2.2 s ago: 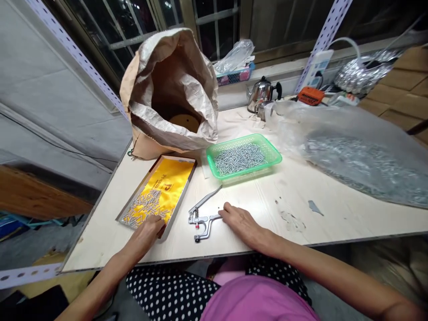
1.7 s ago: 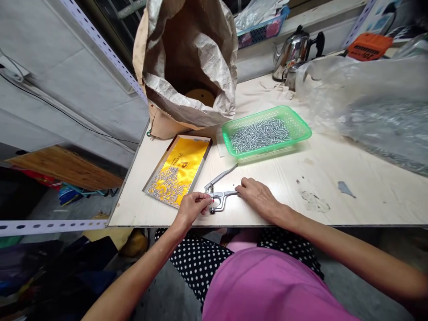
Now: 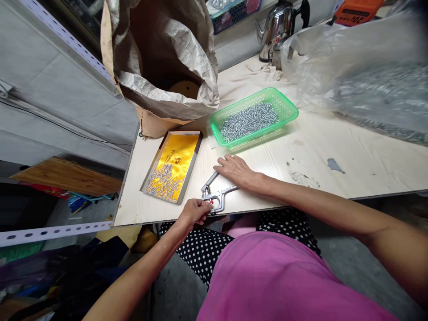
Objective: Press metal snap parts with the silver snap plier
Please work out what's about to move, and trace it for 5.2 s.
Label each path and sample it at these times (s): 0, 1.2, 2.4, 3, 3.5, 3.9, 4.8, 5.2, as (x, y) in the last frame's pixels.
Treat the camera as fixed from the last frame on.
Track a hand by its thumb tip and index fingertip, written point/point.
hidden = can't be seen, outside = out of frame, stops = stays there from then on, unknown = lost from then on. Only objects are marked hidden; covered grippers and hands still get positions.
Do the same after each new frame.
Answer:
silver snap plier: (219, 193) (221, 194) (228, 189) (217, 193) (218, 183) (216, 178) (221, 187) (220, 186)
left hand: (217, 205)/(211, 210) (220, 205)/(212, 210) (233, 191)/(227, 189) (250, 212)/(246, 192) (253, 217)/(244, 193) (235, 197)/(235, 186) (169, 180)/(171, 184) (191, 184)/(191, 185)
right hand: (222, 171)/(220, 173) (233, 195)/(228, 173) (233, 190)/(237, 189) (233, 167)/(234, 168) (205, 208)/(208, 208) (186, 154)/(187, 158) (232, 188)/(231, 188) (232, 187)/(235, 190)

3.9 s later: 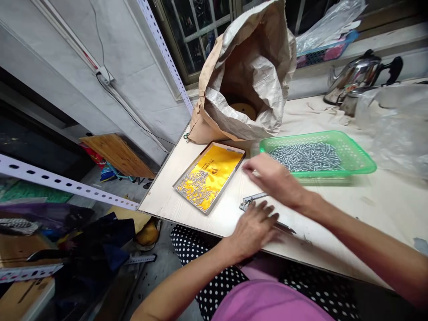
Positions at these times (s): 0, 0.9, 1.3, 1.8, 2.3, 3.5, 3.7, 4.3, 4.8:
silver snap plier: (254, 202) (257, 213) (255, 212) (255, 212) (254, 213) (254, 219) (259, 222) (262, 216) (247, 213)
left hand: (276, 232)/(279, 219) (203, 185)/(204, 189) (229, 198)/(228, 199) (249, 215)/(243, 218) (250, 221)/(241, 225) (256, 225)/(252, 216) (267, 231)/(270, 210) (265, 222)/(263, 214) (286, 255)/(287, 232)
right hand: (245, 170)/(241, 173) (272, 220)/(269, 219) (272, 219)/(273, 223) (272, 219)/(272, 221) (272, 221)/(273, 221) (270, 226)/(263, 204) (270, 230)/(266, 201) (271, 220)/(273, 219) (277, 201)/(278, 201)

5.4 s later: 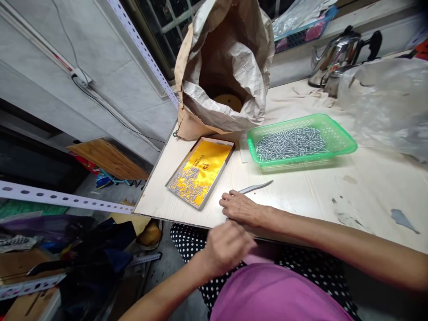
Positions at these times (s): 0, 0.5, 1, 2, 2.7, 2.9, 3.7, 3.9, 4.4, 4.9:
silver snap plier: (242, 196) (242, 196) (241, 209) (242, 209) (243, 211) (243, 213) (242, 212) (242, 213) (252, 210) (252, 207)
left hand: (249, 240)/(252, 236) (201, 184)/(201, 188) (202, 187)/(202, 191) (236, 215)/(230, 217) (236, 222)/(229, 220) (236, 224)/(229, 223) (236, 224)/(227, 224) (235, 216)/(230, 217) (255, 217)/(255, 199) (253, 211)/(249, 199)
right hand: (227, 216)/(231, 216) (262, 147)/(259, 146) (260, 218)/(258, 218) (262, 215)/(259, 216) (261, 219)/(260, 217) (257, 222)/(255, 197) (256, 217)/(255, 201) (257, 216)/(256, 204) (263, 217)/(262, 200) (259, 208)/(260, 202)

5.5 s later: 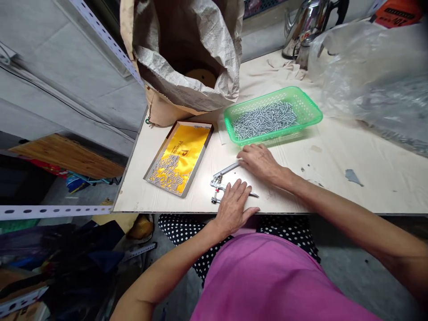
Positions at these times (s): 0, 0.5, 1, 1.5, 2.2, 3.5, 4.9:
silver snap plier: (223, 185) (225, 175) (224, 190) (226, 187) (227, 185) (228, 194) (224, 181)
left hand: (259, 209)/(253, 189) (261, 213)/(254, 188) (179, 175)/(183, 177) (191, 175)/(192, 177) (219, 191)/(217, 193) (217, 201)/(212, 203) (240, 195)/(244, 184)
right hand: (238, 164)/(237, 164) (207, 189)/(208, 192) (239, 149)/(236, 148) (238, 189)/(239, 191) (240, 188)/(237, 189) (239, 197)/(237, 181) (242, 183)/(245, 173)

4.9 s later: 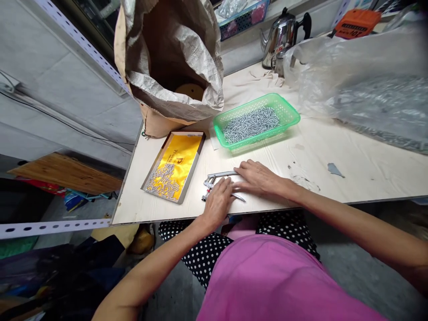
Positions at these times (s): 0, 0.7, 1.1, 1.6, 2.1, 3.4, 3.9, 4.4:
silver snap plier: (217, 185) (220, 190) (217, 178) (219, 189) (219, 187) (229, 190) stops
left hand: (233, 196)/(236, 186) (237, 200)/(244, 198) (239, 200)/(249, 194) (167, 178)/(168, 181) (170, 181)/(171, 186) (204, 192)/(205, 187) (207, 191)/(210, 194) (225, 196)/(222, 199)
right hand: (234, 185)/(237, 176) (210, 191)/(213, 192) (195, 200)/(196, 200) (232, 159)/(229, 155) (235, 191)/(233, 192) (246, 188)/(244, 191) stops

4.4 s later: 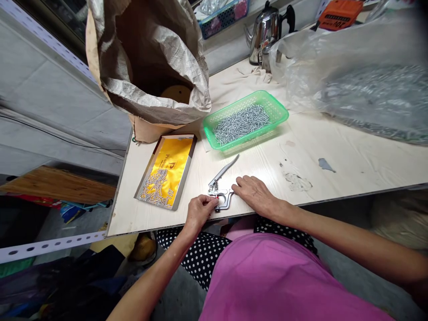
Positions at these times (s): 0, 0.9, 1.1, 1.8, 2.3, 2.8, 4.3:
silver snap plier: (224, 193) (225, 195) (225, 196) (225, 197) (225, 196) (225, 196) (232, 191)
left hand: (219, 199)/(216, 203) (223, 204)/(217, 210) (223, 206)/(218, 210) (219, 206)/(217, 212) (216, 207)/(215, 213) (216, 207)/(216, 213) (237, 196)/(232, 177)
right hand: (240, 190)/(237, 193) (236, 197)/(225, 169) (236, 197)/(225, 169) (238, 198)/(230, 174) (236, 199)/(229, 176) (233, 169)/(233, 171) (239, 197)/(234, 178)

